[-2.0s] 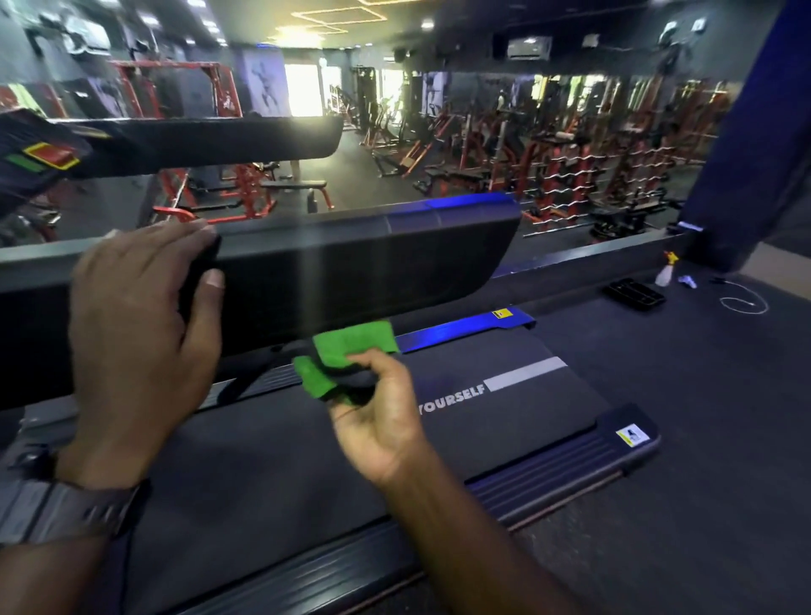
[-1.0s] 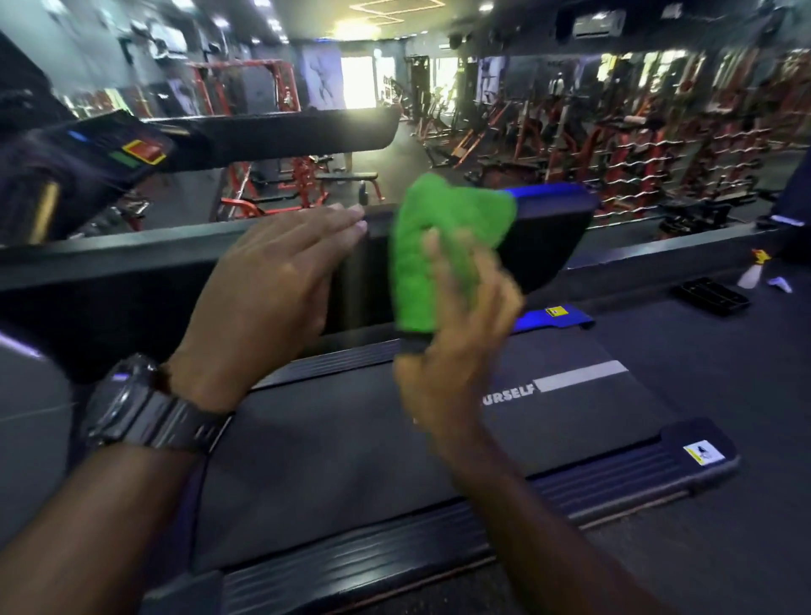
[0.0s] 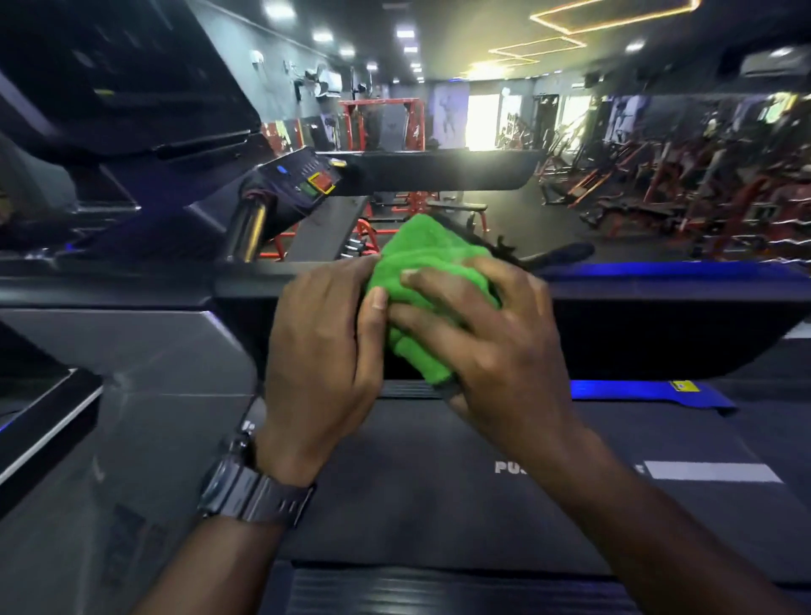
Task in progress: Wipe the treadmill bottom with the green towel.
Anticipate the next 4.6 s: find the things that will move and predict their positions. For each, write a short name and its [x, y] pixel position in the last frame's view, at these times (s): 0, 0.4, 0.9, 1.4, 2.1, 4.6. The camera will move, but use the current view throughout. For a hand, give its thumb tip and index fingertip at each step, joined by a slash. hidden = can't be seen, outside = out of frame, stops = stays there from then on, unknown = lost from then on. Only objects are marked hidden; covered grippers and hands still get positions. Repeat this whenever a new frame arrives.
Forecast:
green towel: [431, 285] [778, 266] [775, 328] [751, 279] [685, 256] [634, 294]
left hand: [385, 283]/[385, 255] [764, 320]/[690, 268] outside/[742, 278] outside/[746, 275] [786, 268]/[724, 269] [722, 178]/[654, 263]
right hand: [439, 327]/[415, 295] [807, 327]/[795, 246] [779, 388]/[775, 311] [776, 321]/[736, 260] [705, 292]/[660, 247] [654, 320]/[672, 284]

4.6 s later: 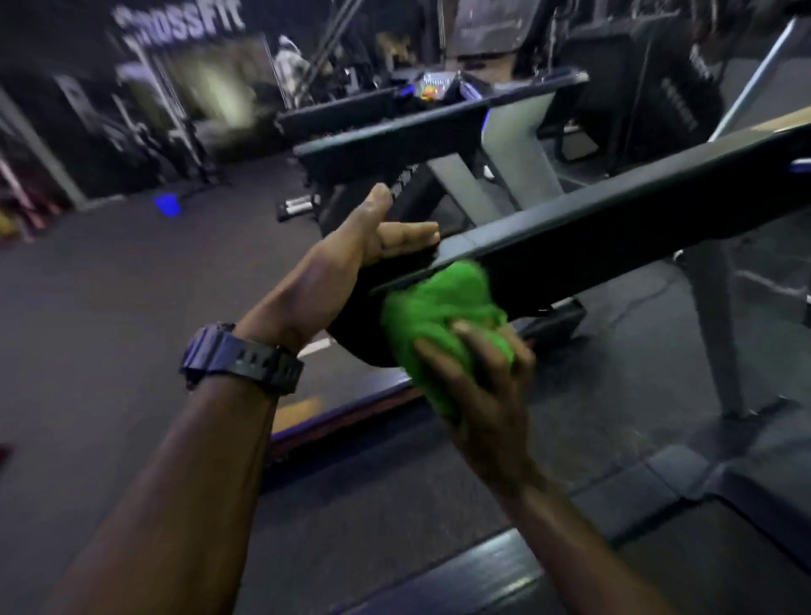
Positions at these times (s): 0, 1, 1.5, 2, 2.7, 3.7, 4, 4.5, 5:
green towel: [441, 323] [581, 270] [492, 287] [480, 342] [627, 281] [753, 188] [774, 171] [664, 262] [689, 229]
left hand: [385, 191]/[437, 244] [488, 242]/[461, 225] [493, 214]/[429, 219] [494, 205]/[450, 232] [663, 268]/[549, 200] [775, 230]/[628, 179] outside/[715, 169] [791, 103]/[697, 172] [539, 164]/[555, 217]
right hand: [414, 362]/[401, 337] [549, 305]/[568, 262] [468, 344]/[467, 303] [497, 354]/[483, 338] [617, 329]/[628, 274] [700, 252]/[731, 190] [721, 232]/[752, 182] [642, 311]/[662, 255] [684, 276]/[714, 222]

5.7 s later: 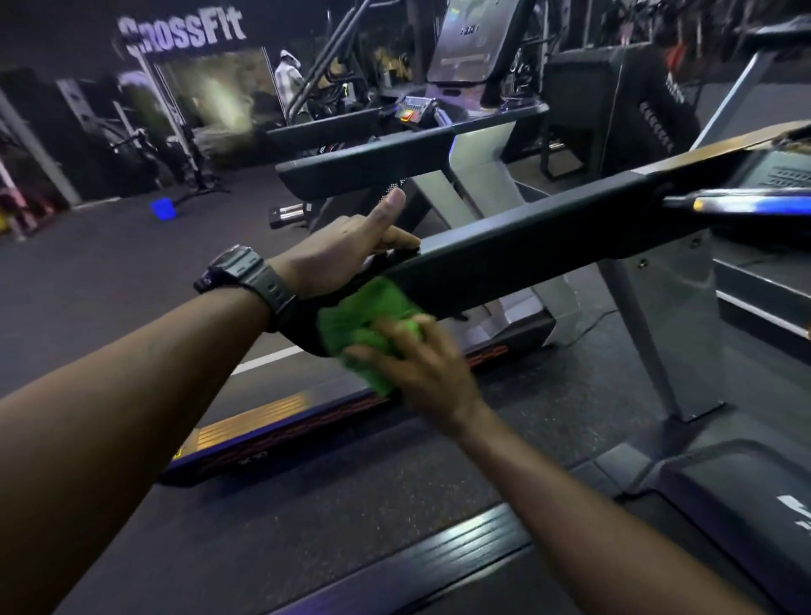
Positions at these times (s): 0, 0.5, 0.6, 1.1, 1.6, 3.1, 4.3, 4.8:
green towel: [367, 327] [474, 288] [536, 254] [575, 234] [664, 144] [733, 189] [781, 213] outside
left hand: [398, 189]/[423, 253] [501, 194]/[507, 226] [530, 173]/[532, 218] [592, 130]/[594, 194] [638, 120]/[642, 154] [718, 139]/[760, 148] [722, 153]/[759, 164] [724, 157]/[758, 169]
right hand: [381, 348]/[353, 342] [486, 312]/[479, 282] [520, 285]/[541, 245] [545, 252]/[588, 231] [643, 164]/[635, 155] [725, 220]/[709, 207] [775, 221]/[781, 229] [787, 232]/[802, 230]

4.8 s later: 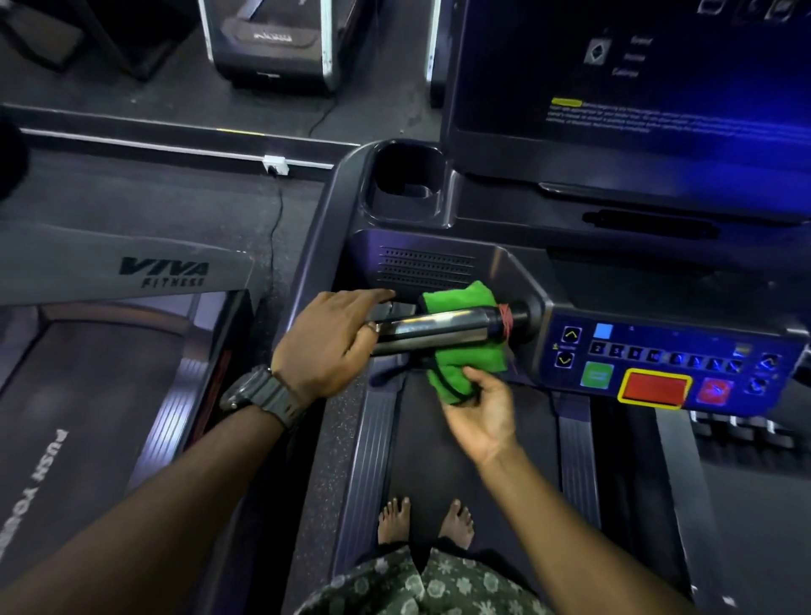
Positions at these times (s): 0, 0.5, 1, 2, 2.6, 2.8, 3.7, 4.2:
green towel: [463, 340] [427, 352] [412, 319] [388, 297] [383, 228] [462, 264] [450, 269] [418, 262]
left hand: [370, 323]/[389, 293] [369, 324]/[389, 300] [354, 314]/[366, 265] [349, 306]/[356, 264] [358, 268]/[341, 237] [381, 269]/[360, 237] [353, 235]/[361, 213] [346, 191]/[364, 183]
right hand: [450, 370]/[449, 347] [414, 389]/[406, 367] [436, 286]/[406, 257] [389, 296]/[398, 295] [433, 239]/[403, 250] [498, 269]/[478, 287] [456, 258]/[438, 259] [438, 258]/[419, 257]

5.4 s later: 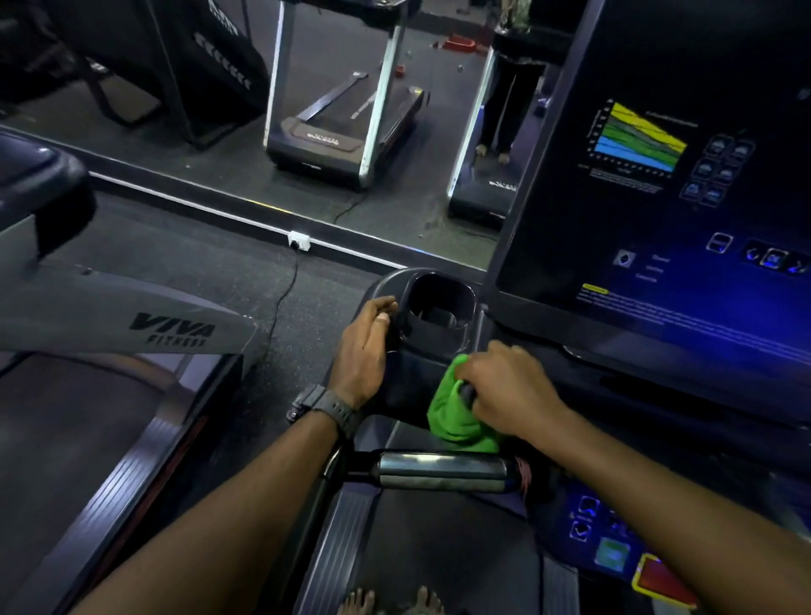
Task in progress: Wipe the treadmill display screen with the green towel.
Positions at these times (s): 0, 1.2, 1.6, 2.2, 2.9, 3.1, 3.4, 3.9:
green towel: [459, 408] [428, 308] [398, 278] [448, 281] [449, 292] [450, 295] [440, 318] [447, 316]
left hand: [383, 314]/[397, 303] [385, 309]/[392, 298] [378, 305]/[376, 286] [381, 304]/[380, 288] [390, 311]/[393, 298] [389, 310]/[393, 299] [409, 316]/[415, 303] [408, 317]/[415, 308]
right hand: [479, 394]/[468, 386] [413, 338]/[413, 301] [393, 304]/[392, 270] [443, 306]/[443, 276] [450, 306]/[444, 288] [438, 309]/[436, 296] [434, 343]/[427, 310] [437, 353]/[430, 357]

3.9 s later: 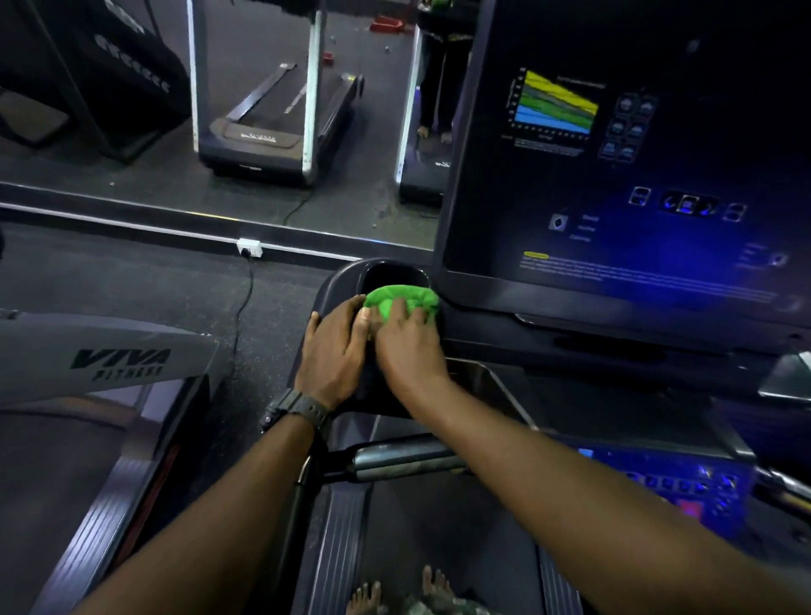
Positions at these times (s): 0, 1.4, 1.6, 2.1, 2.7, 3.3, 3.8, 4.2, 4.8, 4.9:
green towel: [400, 303] [660, 413] [774, 423] outside outside [773, 526] [782, 532] [789, 537] outside outside
left hand: [360, 310]/[368, 300] [679, 473]/[606, 441] [693, 474]/[624, 464] outside outside outside outside outside outside outside/[806, 431]
right hand: [395, 341]/[391, 347] [685, 456]/[657, 405] [774, 462]/[769, 405] outside outside outside/[774, 489] outside/[795, 485] outside/[784, 492] outside outside

